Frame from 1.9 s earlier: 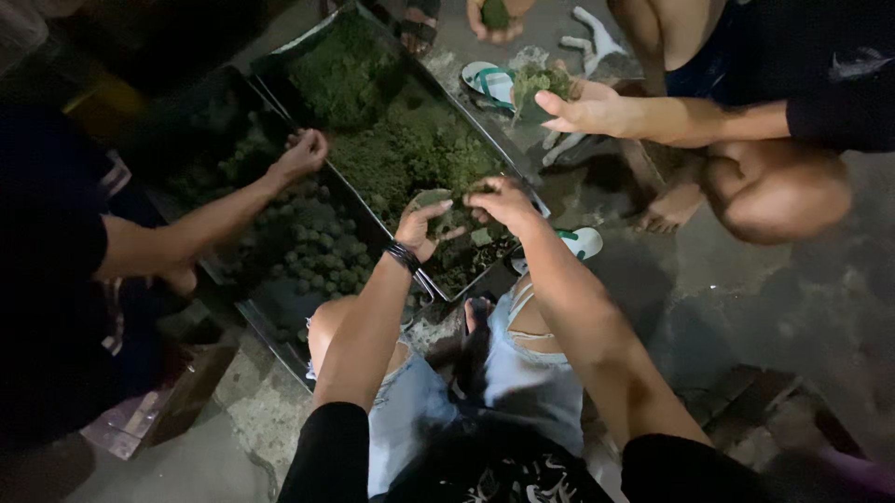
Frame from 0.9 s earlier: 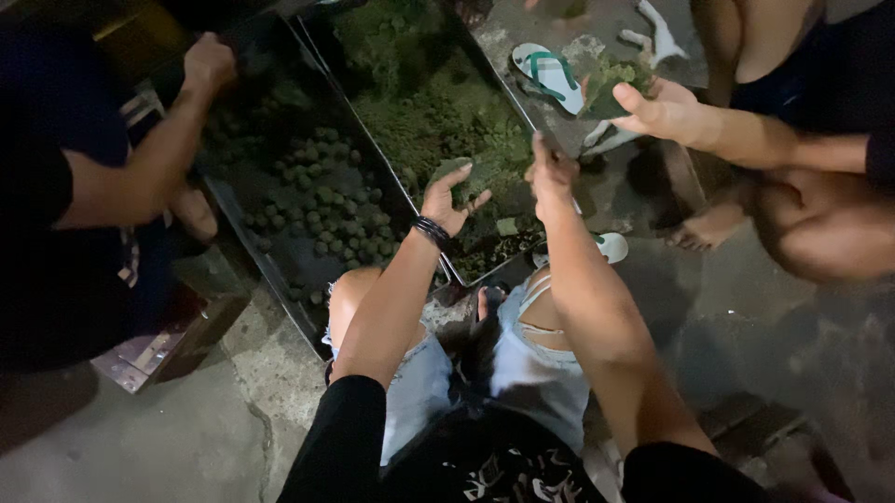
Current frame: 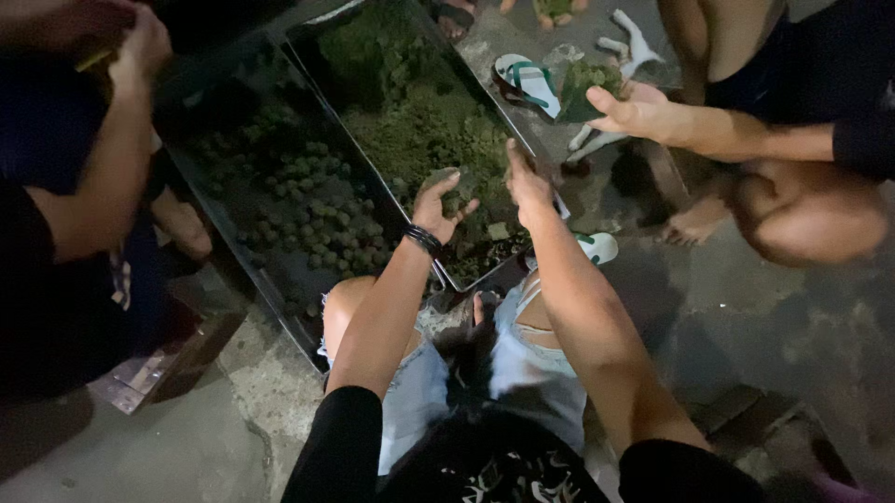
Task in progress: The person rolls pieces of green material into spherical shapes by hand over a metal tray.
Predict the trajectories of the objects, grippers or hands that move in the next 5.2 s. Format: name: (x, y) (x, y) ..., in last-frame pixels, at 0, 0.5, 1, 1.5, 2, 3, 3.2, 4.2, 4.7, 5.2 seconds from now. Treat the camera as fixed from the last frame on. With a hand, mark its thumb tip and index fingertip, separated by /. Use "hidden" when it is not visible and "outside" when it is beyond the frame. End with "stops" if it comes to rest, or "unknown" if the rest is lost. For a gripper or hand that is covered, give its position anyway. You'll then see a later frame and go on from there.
left hand: (455, 171)/(458, 167) (452, 176)/(458, 173) (458, 182)/(463, 175) (452, 174)/(457, 169) (442, 175)/(450, 170) (447, 178)/(445, 170) (449, 178)/(449, 170) (445, 175)/(445, 169) (444, 177)/(446, 170) (456, 196)/(458, 188)
right hand: (511, 149)/(514, 181) (518, 139)/(521, 169) (475, 190)/(484, 174) (494, 170)/(491, 162) (501, 176)/(502, 165) (493, 180)/(493, 176) (494, 164)/(494, 169) (508, 155)/(494, 165) (522, 147)/(507, 159) (505, 132)/(515, 157)

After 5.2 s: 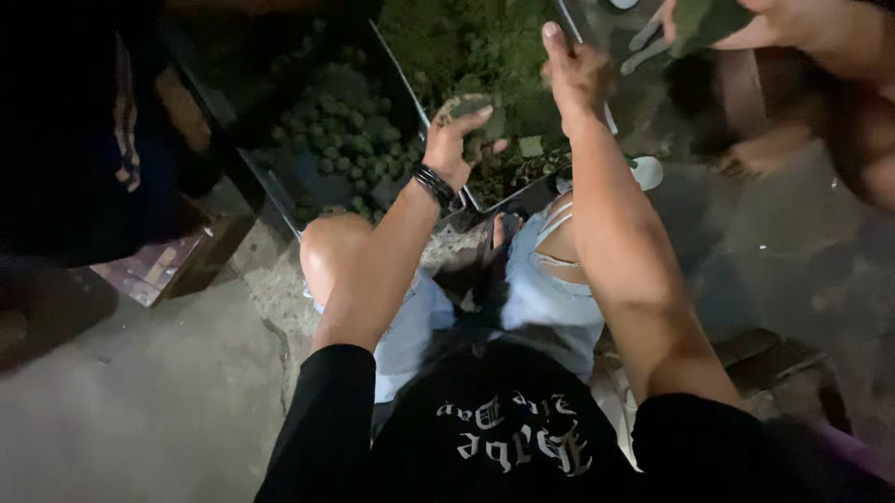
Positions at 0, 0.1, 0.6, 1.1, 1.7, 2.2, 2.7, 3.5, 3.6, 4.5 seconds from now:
left hand: (482, 114)/(485, 104) (472, 110)/(472, 98) (453, 102)/(464, 90) (471, 106)/(473, 100) (469, 90)/(473, 86) (469, 84)/(482, 83) (469, 91)/(475, 90) (473, 94)/(479, 96) (474, 95)/(478, 95) (461, 91)/(466, 89)
right hand: (548, 34)/(556, 69) (545, 25)/(529, 37) (513, 64)/(508, 49) (487, 128)/(489, 95) (530, 75)/(532, 68) (533, 81)/(534, 68) (522, 66)/(541, 88) (542, 59)/(544, 89) (555, 46)/(549, 87) (527, 42)/(525, 59)

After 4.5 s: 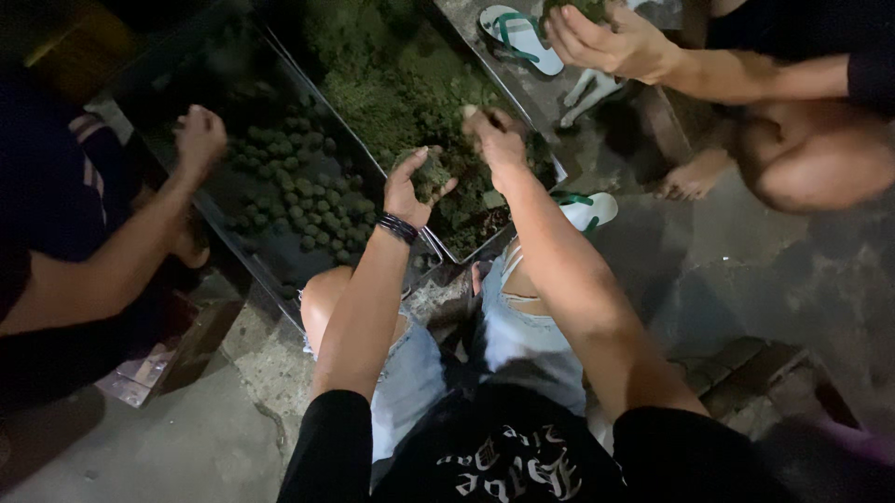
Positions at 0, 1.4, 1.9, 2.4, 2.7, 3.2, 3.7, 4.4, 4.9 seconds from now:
clump of green material: (427, 173) (441, 195) (441, 185) (423, 189) (422, 171) (422, 166) (417, 171) (418, 162) (419, 176)
left hand: (420, 153)/(425, 151) (442, 166)/(449, 168) (429, 156)/(440, 162) (411, 159)/(428, 165) (408, 151)/(421, 150) (395, 141)/(418, 141) (394, 140)/(419, 146) (393, 139)/(422, 142) (407, 155)/(416, 146)
right hand: (471, 106)/(472, 118) (471, 118)/(488, 135) (447, 164)/(442, 136) (433, 195)/(421, 177) (434, 174)/(430, 157) (455, 117)/(458, 115) (467, 78)/(458, 97) (422, 164)/(415, 137) (424, 165)/(422, 156)

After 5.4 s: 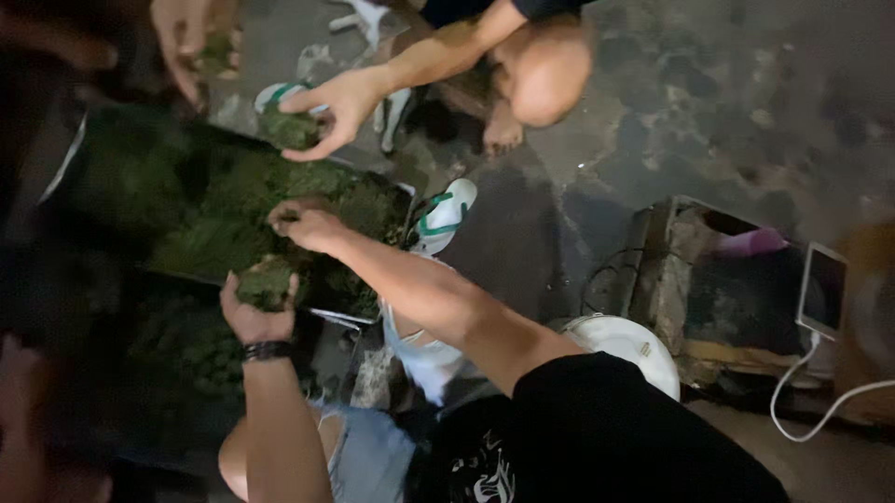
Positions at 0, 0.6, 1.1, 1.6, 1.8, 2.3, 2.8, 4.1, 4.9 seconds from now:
clump of green material: (266, 284) (276, 279) (280, 282) (309, 257) (294, 261) (264, 268) (276, 273) (243, 280) (240, 281)
left hand: (229, 274)/(254, 266) (242, 264)/(265, 251) (243, 281)/(257, 265) (282, 249)/(303, 246) (256, 251)/(274, 240) (222, 269)/(236, 254) (243, 266)/(249, 254) (201, 274)/(211, 257) (198, 277)/(207, 261)
right hand: (269, 224)/(273, 224) (271, 208)/(283, 229) (279, 211)/(282, 216) (217, 229)/(212, 218) (242, 217)/(236, 213) (266, 288)/(235, 246) (270, 282)/(253, 265) (226, 186)/(264, 218) (224, 223)/(228, 238)

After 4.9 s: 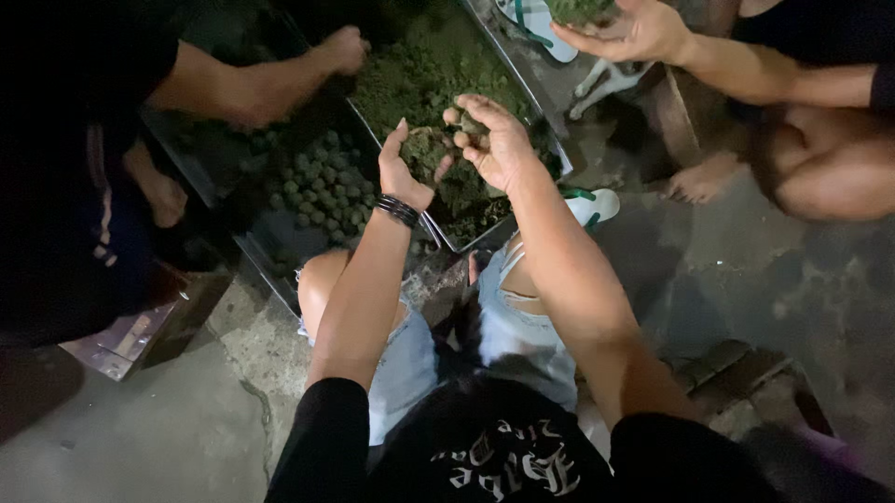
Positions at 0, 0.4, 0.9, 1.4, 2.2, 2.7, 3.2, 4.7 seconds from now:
clump of green material: (424, 152) (425, 156) (427, 158) (424, 160) (422, 161) (443, 170) (443, 179) (433, 157)
small green ball: (473, 124) (492, 131) hidden hidden (487, 120) hidden hidden hidden
left hand: (400, 126)/(412, 118) (403, 126)/(431, 132) (407, 130)/(427, 134) (404, 132)/(423, 139) (401, 135)/(420, 135) (436, 147)/(450, 148) (405, 151)/(450, 158) (412, 129)/(434, 132)
right hand: (472, 96)/(468, 111) (499, 87)/(490, 120) (507, 81)/(509, 128) (512, 73)/(504, 113) (497, 78)/(488, 107) (475, 80)/(486, 122) (456, 102)/(454, 101) (467, 115)/(467, 117)

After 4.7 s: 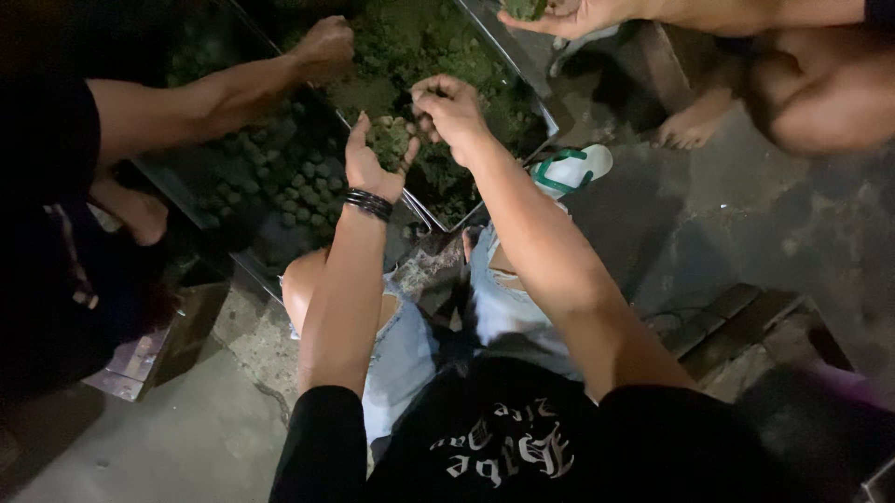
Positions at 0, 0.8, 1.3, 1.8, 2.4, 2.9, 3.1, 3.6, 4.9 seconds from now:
clump of green material: (389, 141) (387, 145) (390, 146) (393, 147) (395, 149) (396, 154) (401, 154) (432, 162) (408, 155)
left hand: (362, 115)/(386, 115) (360, 119)/(382, 127) (364, 118)/(387, 127) (366, 119)/(389, 126) (369, 118)/(396, 126) (370, 126)/(392, 132) (372, 130)/(393, 134) (410, 138)/(433, 133) (382, 124)/(406, 127)
right hand: (416, 91)/(416, 93) (424, 59)/(439, 102) (425, 63)/(435, 94) (424, 62)/(436, 102) (417, 74)/(428, 110) (420, 69)/(433, 108) (426, 65)/(422, 93) (393, 87)/(408, 100) (411, 168)/(393, 143)

